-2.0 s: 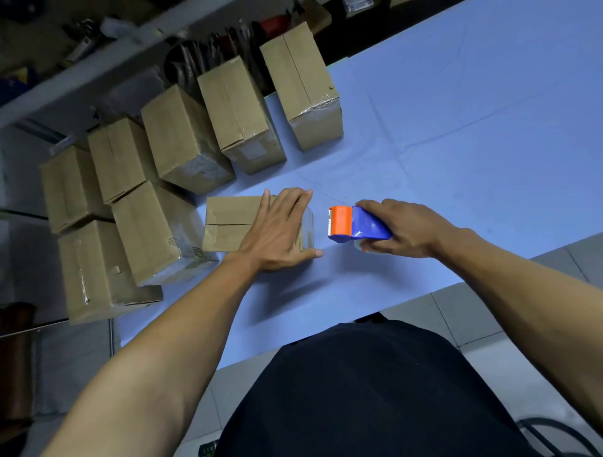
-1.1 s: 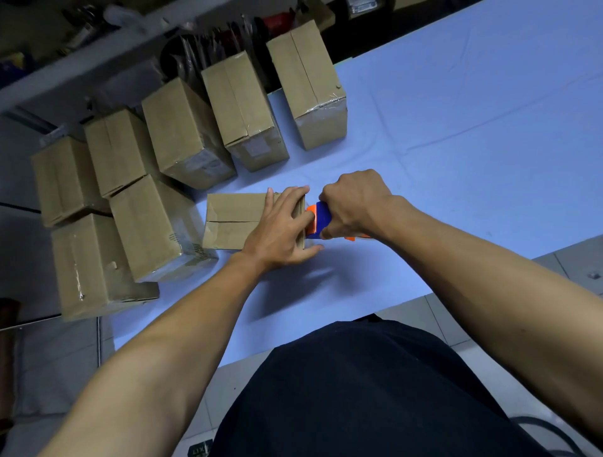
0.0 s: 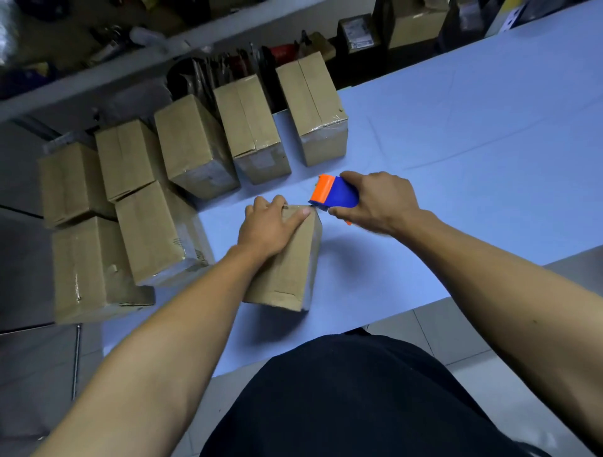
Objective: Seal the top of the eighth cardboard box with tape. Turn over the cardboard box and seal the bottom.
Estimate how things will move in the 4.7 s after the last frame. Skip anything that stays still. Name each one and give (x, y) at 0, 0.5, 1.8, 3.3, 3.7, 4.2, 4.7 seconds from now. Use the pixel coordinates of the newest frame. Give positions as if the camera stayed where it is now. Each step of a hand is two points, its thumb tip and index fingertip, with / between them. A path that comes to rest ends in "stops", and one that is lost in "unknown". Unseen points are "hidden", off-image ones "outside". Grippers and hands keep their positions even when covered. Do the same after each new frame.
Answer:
small cardboard box: (286, 262) (283, 262) (283, 262) (281, 259) (263, 260) (267, 257) (269, 257)
orange and blue tape dispenser: (339, 194) (281, 190) (296, 232) (322, 218) (294, 222) (334, 220) (331, 213)
left hand: (305, 208)/(285, 210) (268, 176)/(275, 174) (249, 200)/(252, 203) (254, 211)/(258, 211) (305, 238)/(287, 196) (297, 237)/(294, 198) (300, 239)/(296, 198)
right hand: (334, 208)/(347, 187) (318, 182)/(319, 142) (352, 219)/(346, 188) (352, 225)/(351, 192) (327, 224)/(327, 193) (351, 233)/(349, 191) (333, 224)/(332, 183)

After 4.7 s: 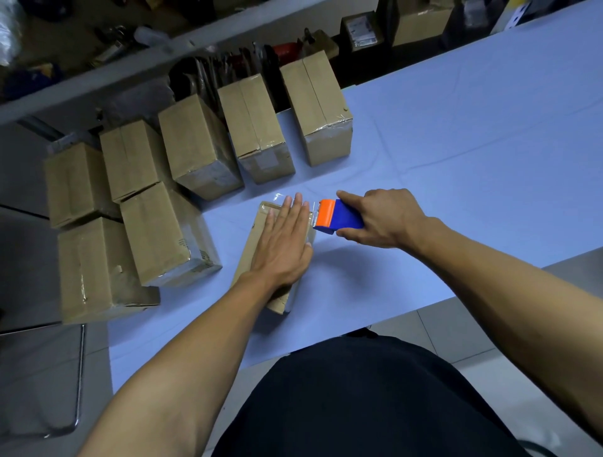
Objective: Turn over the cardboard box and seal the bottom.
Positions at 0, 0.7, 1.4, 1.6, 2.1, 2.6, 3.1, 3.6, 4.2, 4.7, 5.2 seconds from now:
small cardboard box: (275, 257) (273, 262) (277, 265) (276, 264) (233, 218) (227, 223) (235, 233) (235, 236) (237, 232) (252, 269) (249, 258)
orange and blue tape dispenser: (343, 216) (326, 207) (317, 227) stops
left hand: (305, 239)/(302, 198) (296, 228)/(279, 198) (258, 212)/(247, 206) (258, 212)/(253, 210) (209, 182)/(210, 184) (210, 206)/(209, 212) (221, 235)/(215, 219) (238, 243)/(223, 226) (216, 224)/(228, 217) (247, 248)/(242, 240) (245, 244)/(200, 239)
right hand: (338, 224)/(337, 183) (337, 226)/(337, 184) (308, 207)/(304, 214) (303, 208)/(298, 212) (259, 170)/(257, 171) (257, 195)/(260, 201) (269, 211)/(268, 208) (251, 236)/(254, 224) (254, 247)/(274, 198) (255, 236)/(255, 222) (284, 247)/(280, 245)

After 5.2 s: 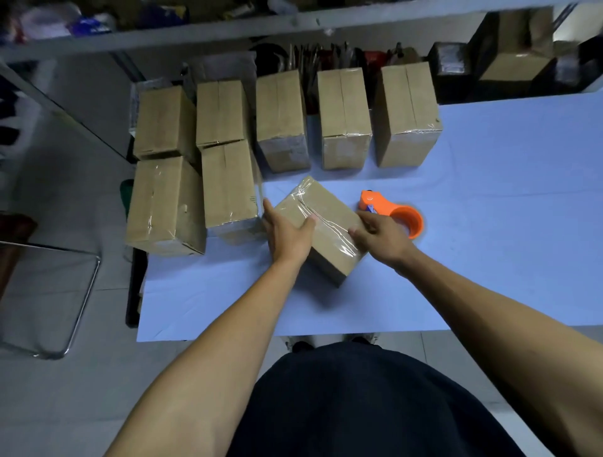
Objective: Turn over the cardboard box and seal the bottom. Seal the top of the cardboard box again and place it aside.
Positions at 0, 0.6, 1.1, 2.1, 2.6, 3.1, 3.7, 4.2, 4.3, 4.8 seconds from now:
small cardboard box: (322, 228) (331, 237) (323, 249) (339, 246) (335, 252) stops
orange and blue tape dispenser: (395, 215) (395, 215) (395, 215) (392, 204) (386, 155) (382, 139) (358, 148) (362, 166) (363, 174) (365, 188)
left hand: (314, 217)/(270, 201) (321, 221)/(306, 208) (334, 214)/(327, 214) (327, 207)/(318, 210) (328, 170)/(325, 165) (347, 133)/(347, 136) (320, 150)/(324, 148) (307, 170)/(309, 171) (307, 178)/(307, 177) (293, 200)/(293, 203)
right hand: (352, 229)/(346, 227) (351, 212)/(369, 195) (334, 215)/(345, 199) (386, 232)/(387, 195) (383, 187)/(397, 163) (381, 171)/(392, 140) (360, 170)/(371, 138) (362, 187)/(362, 155) (363, 194)/(362, 162) (371, 202)/(362, 159)

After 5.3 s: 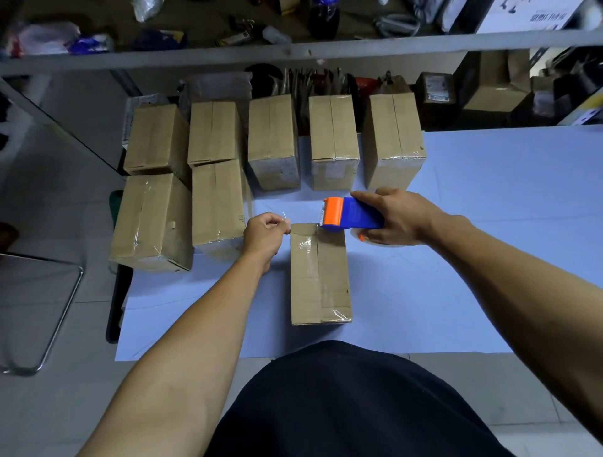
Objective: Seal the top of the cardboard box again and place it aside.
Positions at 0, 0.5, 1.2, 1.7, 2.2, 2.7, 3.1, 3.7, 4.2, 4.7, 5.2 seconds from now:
small cardboard box: (320, 274) (324, 272) (321, 273) (317, 272) (317, 271) (299, 271) (297, 271) (301, 271) (304, 271) stops
orange and blue tape dispenser: (353, 215) (362, 217) (366, 220) (388, 224) (386, 229) (364, 231) (377, 235) (370, 227) (367, 222) (363, 236) (376, 243)
left hand: (285, 222)/(286, 227) (295, 220)/(300, 232) (303, 216)/(305, 235) (298, 220)/(300, 243) (303, 215)/(283, 220) (337, 254)/(315, 214) (327, 250)/(320, 214) (329, 250)/(321, 213) (337, 244)/(318, 213) (303, 234)/(269, 214) (289, 236)/(284, 229)
right hand: (358, 225)/(352, 184) (365, 230)/(361, 191) (365, 234)/(364, 193) (382, 241)/(383, 206) (377, 248)/(386, 227) (355, 250)/(370, 232) (372, 256)/(374, 216) (357, 242)/(359, 204) (367, 242)/(367, 215) (365, 258)/(361, 239) (332, 233)/(337, 248)

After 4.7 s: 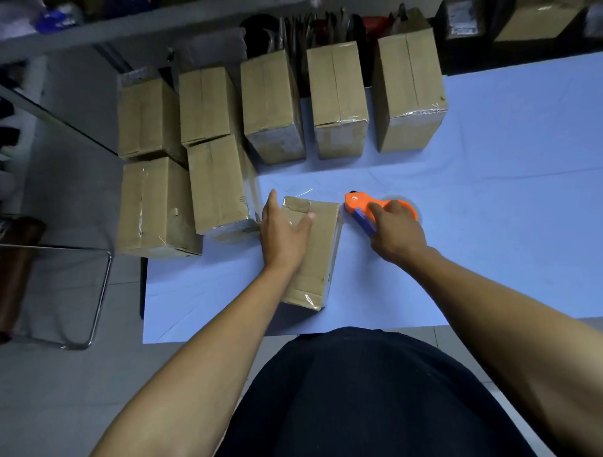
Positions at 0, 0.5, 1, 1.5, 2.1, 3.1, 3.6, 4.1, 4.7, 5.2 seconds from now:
small cardboard box: (309, 254) (316, 253) (319, 234) (307, 172) (308, 175) (311, 171) (307, 174) (308, 213) (301, 213) (295, 185)
orange and blue tape dispenser: (374, 211) (389, 219) stops
left hand: (310, 212)/(272, 192) (295, 216)/(289, 208) (289, 183)/(286, 186) (289, 178)/(278, 168) (287, 195)/(290, 197) (295, 177)/(295, 170) (289, 172)/(292, 169) (281, 177)/(294, 182) (284, 204)/(289, 198) (277, 165)/(284, 169)
right hand: (380, 232)/(375, 211) (341, 209)/(347, 225) (337, 177)/(336, 171) (337, 170)/(336, 161) (337, 183)/(341, 193) (328, 173)/(325, 169) (331, 174)/(322, 160) (310, 180)/(312, 167) (303, 200)/(319, 186) (300, 164)/(309, 157)

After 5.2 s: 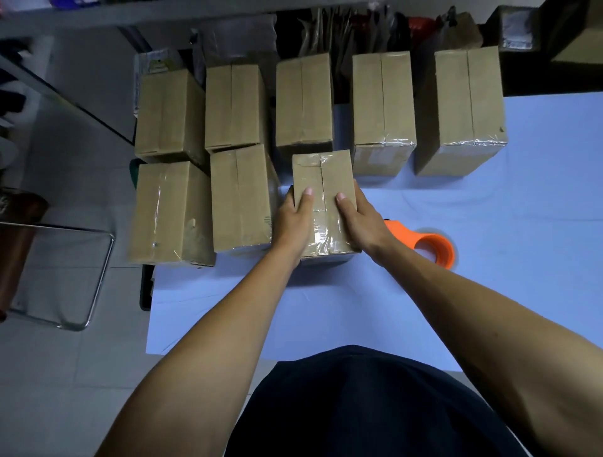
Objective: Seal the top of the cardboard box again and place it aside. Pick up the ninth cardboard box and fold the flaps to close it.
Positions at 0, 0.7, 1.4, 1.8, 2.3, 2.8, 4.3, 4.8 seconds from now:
small cardboard box: (324, 205) (326, 209) (317, 184) (317, 184) hidden hidden hidden hidden
left hand: (311, 187)/(317, 192) (317, 160)/(297, 133) outside outside outside outside outside outside
right hand: (338, 190)/(343, 178) (356, 181)/(369, 162) outside outside outside unknown

